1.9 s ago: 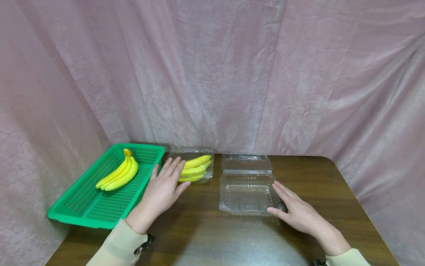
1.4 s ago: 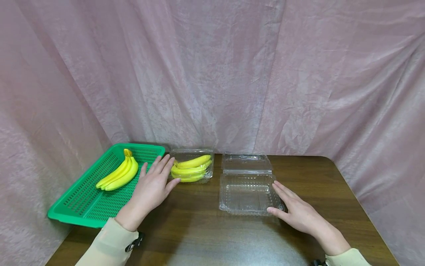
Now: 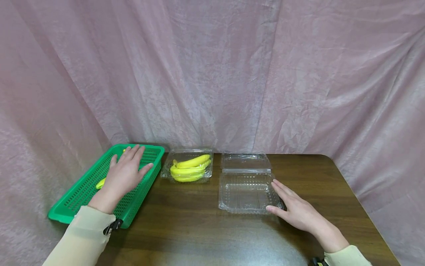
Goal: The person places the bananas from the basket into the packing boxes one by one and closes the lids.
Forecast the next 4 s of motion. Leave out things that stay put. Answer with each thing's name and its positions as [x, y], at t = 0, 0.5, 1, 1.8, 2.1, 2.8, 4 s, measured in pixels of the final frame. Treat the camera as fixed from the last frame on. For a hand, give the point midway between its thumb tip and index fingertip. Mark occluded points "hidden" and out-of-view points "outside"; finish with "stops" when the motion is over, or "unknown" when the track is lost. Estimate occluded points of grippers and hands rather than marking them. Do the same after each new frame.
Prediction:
bunch of yellow bananas: [117, 174] [117, 174] [117, 174] [117, 174] [117, 174] [117, 174] [126, 170]
left hand: [147, 156] [138, 151] [131, 149] [124, 152] [124, 154] [124, 161] [126, 167]

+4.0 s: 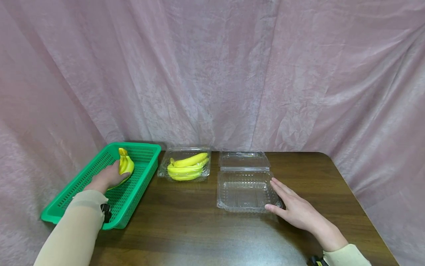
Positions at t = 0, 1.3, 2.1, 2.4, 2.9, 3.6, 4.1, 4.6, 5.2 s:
bunch of yellow bananas: [122, 170] [123, 168] [123, 169] [123, 171] [125, 171] [125, 171] [125, 170] [122, 162] [124, 154]
left hand: [122, 166] [125, 170] [121, 170] [122, 170] [124, 171] [124, 173] [124, 170] [120, 164] [124, 156]

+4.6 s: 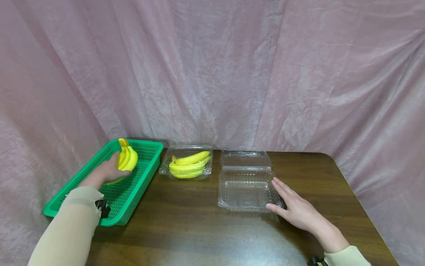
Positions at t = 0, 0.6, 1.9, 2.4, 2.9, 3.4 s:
bunch of yellow bananas: [125, 160] [126, 153] [156, 144] [170, 146] [188, 150] hidden
left hand: [123, 161] [126, 153] [155, 144] [167, 147] [185, 152] unknown

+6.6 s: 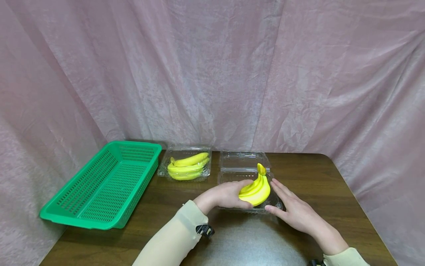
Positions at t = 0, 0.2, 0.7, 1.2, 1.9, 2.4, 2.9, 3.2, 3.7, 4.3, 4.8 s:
bunch of yellow bananas: [255, 191] [255, 191] [254, 188] [252, 190] [251, 195] [250, 197] stops
left hand: [251, 193] [251, 194] [250, 192] [249, 190] [249, 189] [246, 185] [245, 185] [246, 187] [246, 187] [245, 186] [236, 173]

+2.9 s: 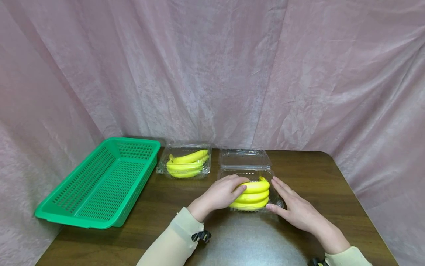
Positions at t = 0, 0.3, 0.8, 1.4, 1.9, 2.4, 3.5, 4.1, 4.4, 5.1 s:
left hand: [246, 184] [247, 185] [246, 185] [245, 184] [237, 171] [231, 166] [227, 164] stops
right hand: [267, 191] [267, 192] [267, 193] [268, 193] [270, 186] [272, 176] [268, 166] [267, 167] unknown

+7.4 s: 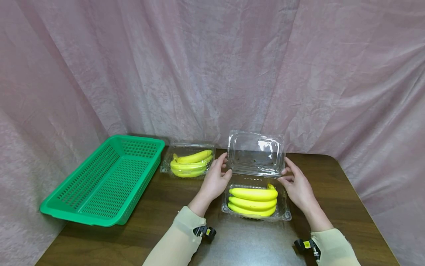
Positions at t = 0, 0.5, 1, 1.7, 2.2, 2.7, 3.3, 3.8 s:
right hand: [280, 167] [279, 168] [278, 168] [281, 166] [282, 167] [284, 169] [285, 174] [288, 175]

